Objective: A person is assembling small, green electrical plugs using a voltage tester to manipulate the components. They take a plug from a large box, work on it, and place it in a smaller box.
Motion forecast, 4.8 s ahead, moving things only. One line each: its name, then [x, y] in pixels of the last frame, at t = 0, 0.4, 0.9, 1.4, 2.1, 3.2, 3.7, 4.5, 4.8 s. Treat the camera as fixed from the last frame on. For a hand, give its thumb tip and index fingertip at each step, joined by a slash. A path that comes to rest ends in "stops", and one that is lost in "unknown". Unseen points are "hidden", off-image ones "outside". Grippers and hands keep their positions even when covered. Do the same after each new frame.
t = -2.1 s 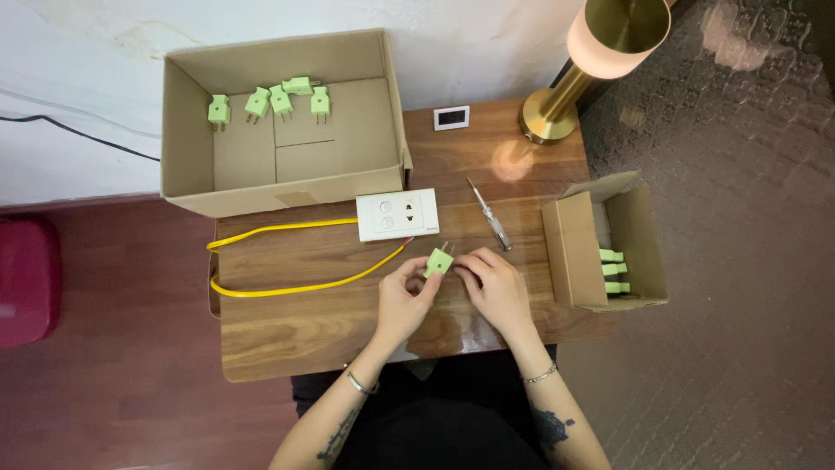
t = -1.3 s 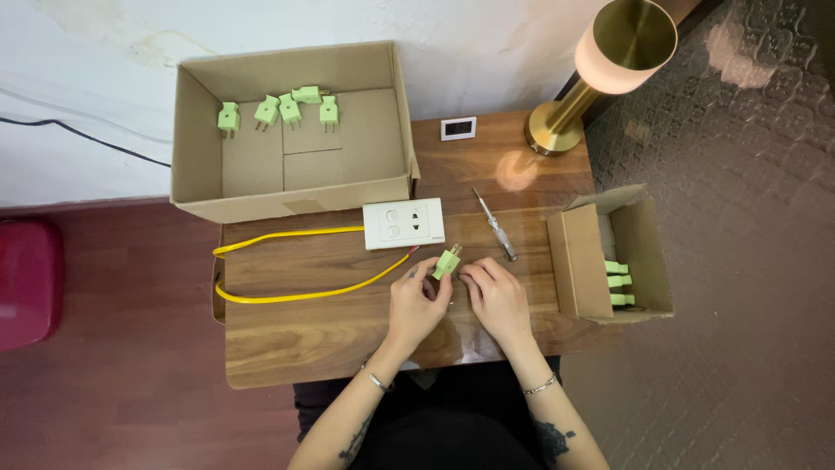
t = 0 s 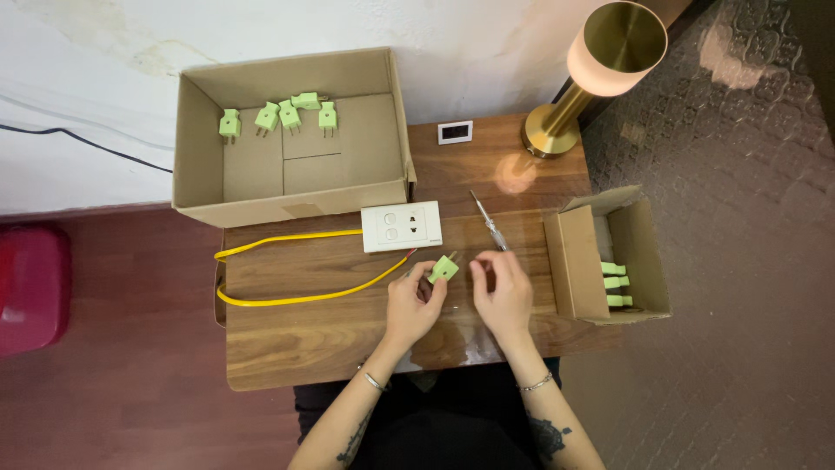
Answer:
clear voltage tester screwdriver: [492, 227] [493, 232] [492, 284] [476, 299] [475, 299] [471, 290] stops
right hand: [472, 264]/[476, 261] [495, 248]/[506, 246] [500, 300]/[503, 294] [485, 311]/[490, 304] [483, 311]/[489, 305] [483, 299]/[483, 287] [484, 305]/[485, 283] [483, 302]/[484, 299] [486, 312]/[484, 300]

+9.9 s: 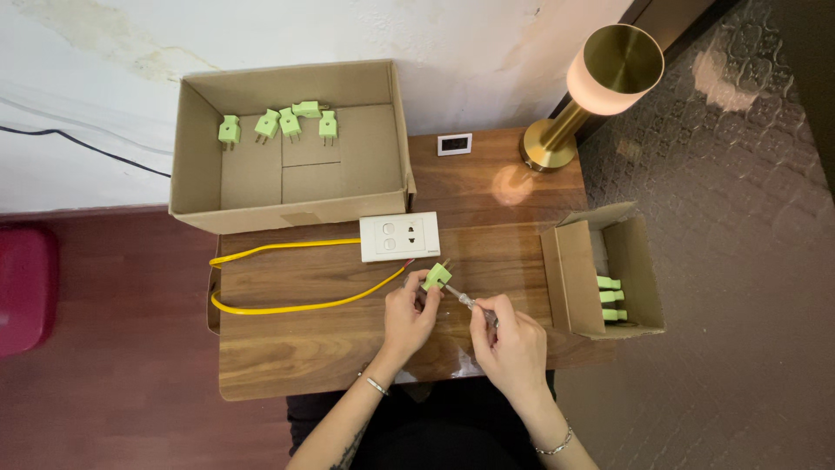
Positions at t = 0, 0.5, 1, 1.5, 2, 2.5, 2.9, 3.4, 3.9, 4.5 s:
green electrical plug: [437, 277] [439, 276] [435, 275] [435, 275] [431, 276] [444, 280] [571, 266] hidden hidden hidden
clear voltage tester screwdriver: [467, 303] [471, 303] [469, 300] [471, 301] [505, 285] [486, 261] [475, 267] stops
left hand: [436, 288]/[437, 279] [437, 289]/[437, 279] [433, 287]/[434, 277] [434, 285]/[435, 277] [430, 288]/[430, 277] [443, 288]/[442, 278] [573, 279]/[585, 261] [612, 266]/[623, 267] [605, 270]/[605, 267] [609, 275]/[613, 273]
right hand: [476, 310]/[480, 311] [482, 319]/[486, 313] [481, 310]/[488, 310] [479, 309]/[491, 314] [510, 295]/[517, 294] [492, 277]/[500, 274] [488, 282]/[502, 276] [495, 283]/[506, 277] [500, 280]/[510, 275] [507, 281]/[514, 276]

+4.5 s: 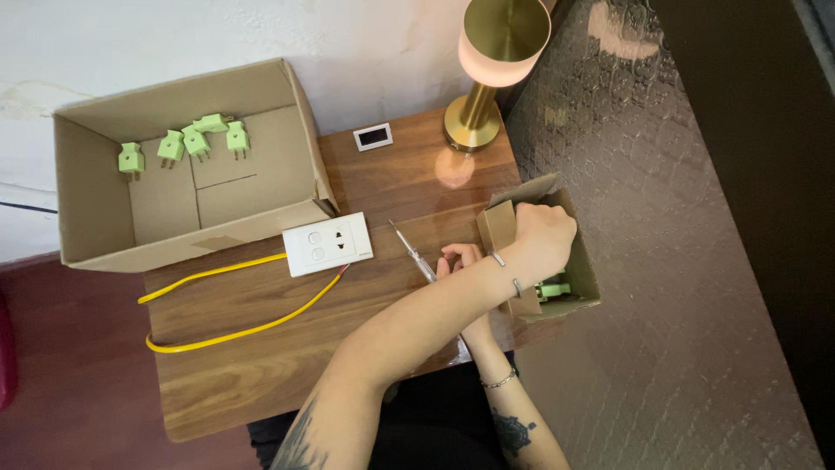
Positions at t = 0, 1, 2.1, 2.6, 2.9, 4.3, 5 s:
clear voltage tester screwdriver: [415, 255] [415, 255] [415, 255] [415, 255] [415, 255] [372, 309] [375, 304]
green electrical plug: [237, 137] [237, 144] [283, 183] [365, 301] [374, 297] [368, 293] [368, 293]
left hand: [548, 244]/[553, 242] [241, 172]/[246, 173] [278, 210]/[270, 175] [368, 317]/[353, 315] [375, 312]/[363, 315] [388, 319]/[384, 305] [395, 311]/[390, 295]
right hand: [447, 268]/[453, 262] [444, 271]/[443, 263] [437, 266]/[433, 262] [426, 287]/[429, 273] [419, 301]/[434, 286] [397, 323]/[403, 315] [387, 320]/[391, 299]

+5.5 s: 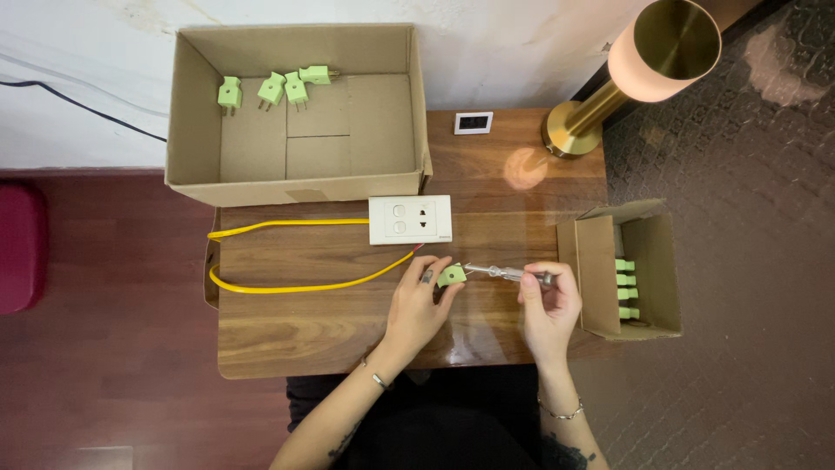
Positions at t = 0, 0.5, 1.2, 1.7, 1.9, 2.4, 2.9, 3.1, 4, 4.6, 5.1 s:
clear voltage tester screwdriver: [504, 273] [485, 273] [463, 273] [467, 276] [471, 273] [470, 276] [463, 277] [463, 270] [464, 268] [465, 269] [472, 270]
right hand: [526, 272]/[528, 267] [484, 274]/[491, 267] [453, 274]/[452, 271] [475, 275]/[457, 238] [466, 281]/[463, 233] [465, 277]/[461, 272] [446, 285]/[462, 265] [453, 272]/[460, 261] [474, 267]/[452, 248] [468, 269]/[456, 262] [459, 272]/[460, 262]

